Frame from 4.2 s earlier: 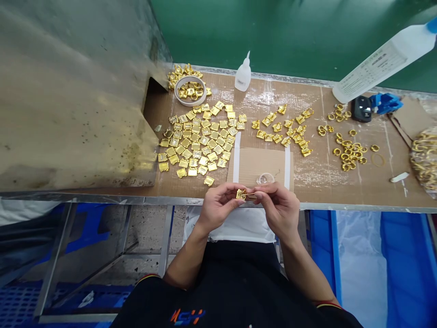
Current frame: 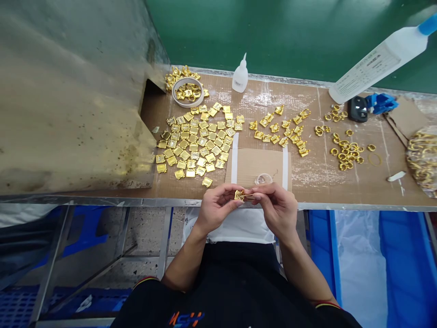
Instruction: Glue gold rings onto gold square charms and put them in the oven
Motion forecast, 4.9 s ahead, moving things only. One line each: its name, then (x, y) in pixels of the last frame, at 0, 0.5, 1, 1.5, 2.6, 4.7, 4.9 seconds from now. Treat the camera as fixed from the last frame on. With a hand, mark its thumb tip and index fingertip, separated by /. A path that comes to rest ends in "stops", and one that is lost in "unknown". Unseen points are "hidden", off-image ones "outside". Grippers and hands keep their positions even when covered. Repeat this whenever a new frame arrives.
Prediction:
gold square charm: (239, 195) (239, 194) (239, 194) (239, 193) (238, 194) (66, 315) (82, 318)
left hand: (245, 202)/(244, 191) (246, 202)/(244, 191) (245, 202)/(244, 192) (245, 201)/(244, 191) (244, 201)/(242, 191) outside/(84, 287) outside/(106, 287)
right hand: (253, 191)/(251, 197) (250, 193)/(249, 197) (251, 192)/(248, 197) (250, 192)/(248, 197) (264, 189)/(261, 193) unknown

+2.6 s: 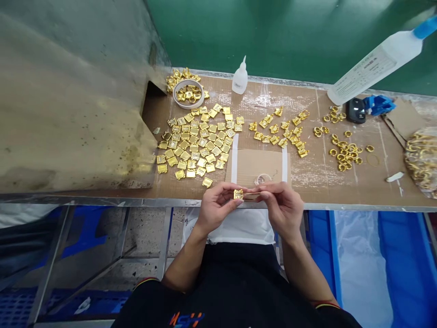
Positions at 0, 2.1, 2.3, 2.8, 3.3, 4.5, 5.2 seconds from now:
gold square charm: (238, 194) (66, 315) (82, 318) (223, 219) (282, 211) (269, 196) (268, 198)
gold ring: hidden hidden hidden (305, 216) (319, 203) (283, 197) (275, 197)
left hand: (244, 201)/(241, 191) outside/(84, 287) outside/(107, 286) (234, 253)/(230, 192) (294, 224)/(288, 192) (283, 209)/(277, 181) (288, 214)/(283, 186)

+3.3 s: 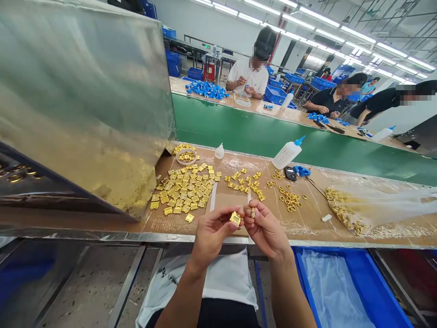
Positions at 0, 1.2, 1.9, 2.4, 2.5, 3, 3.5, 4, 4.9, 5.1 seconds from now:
gold square charm: (235, 219) (229, 212) (228, 212) (229, 214) (229, 214) (231, 213) (234, 214) (247, 223) (218, 219) (218, 223)
gold ring: (253, 212) (235, 210) (232, 212) (231, 213) (232, 214) (235, 213) (237, 212) (246, 218) (223, 220) (223, 222)
left hand: (239, 222)/(240, 209) (235, 217)/(235, 205) (237, 217)/(237, 206) (238, 218)/(237, 210) (238, 218)/(237, 210) (236, 217)/(236, 206) (231, 211)/(243, 214) (241, 219)/(248, 214) (218, 211)/(224, 221) (218, 212)/(226, 221)
right hand: (252, 211)/(248, 206) (234, 212)/(233, 206) (233, 211)/(231, 212) (233, 212)/(231, 220) (234, 213)/(231, 221) (237, 214)/(235, 205) (235, 220)/(235, 217) (244, 219)/(239, 222) (227, 216)/(221, 215) (225, 219)/(219, 218)

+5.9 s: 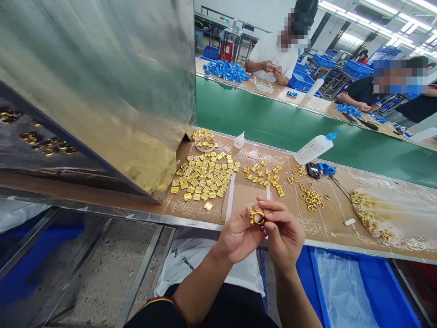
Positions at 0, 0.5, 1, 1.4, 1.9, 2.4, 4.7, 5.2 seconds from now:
gold square charm: (253, 218) (254, 217) (253, 218) (253, 216) (255, 226) (253, 228) (284, 186) (284, 186)
gold ring: (259, 219) (260, 218) (259, 218) (258, 216) (261, 225) (258, 226) (286, 185) (286, 185)
left hand: (256, 207)/(257, 217) (255, 206)/(257, 220) (255, 205)/(257, 219) (255, 201)/(256, 217) (258, 216)/(260, 228) (257, 220)/(260, 230) unknown
right hand: (266, 220)/(264, 217) (259, 219)/(261, 221) (260, 221)/(263, 220) (260, 219)/(261, 220) (266, 221)/(259, 225) (263, 225)/(258, 226) (286, 190)/(295, 191) (286, 192)/(292, 191)

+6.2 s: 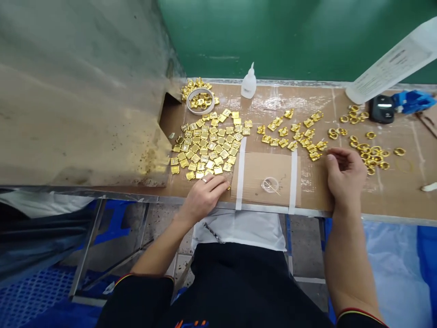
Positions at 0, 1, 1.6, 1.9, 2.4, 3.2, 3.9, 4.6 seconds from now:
thin applicator stick: (271, 186) (267, 183) (276, 184) (280, 183) (284, 180) (259, 193) stops
gold square charm: (224, 186) (247, 191) (245, 188) (247, 189) (248, 192) stops
left hand: (224, 187)/(231, 185) (246, 190)/(249, 186) (249, 193)/(245, 185) (250, 195)/(248, 186) (253, 198)/(250, 190) stops
right hand: (327, 155)/(330, 152) (270, 186)/(262, 185) (282, 182)/(275, 185) (285, 179)/(283, 180) (294, 175)/(290, 176) (265, 191)/(262, 191) (260, 193)/(255, 193) (260, 192)/(255, 190)

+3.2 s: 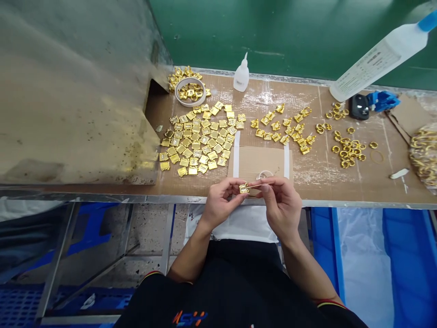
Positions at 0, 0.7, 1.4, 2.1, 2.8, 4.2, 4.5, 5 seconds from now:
thin applicator stick: (255, 187) (253, 187) (252, 187) (252, 187) (252, 187) (269, 176) (274, 177) (255, 188)
right hand: (262, 184)/(259, 184) (257, 186)/(252, 186) (256, 185)/(251, 184) (257, 186)/(251, 185) (257, 186)/(251, 186) (274, 174)/(266, 176) (284, 175)/(277, 176) (262, 187)/(256, 187)

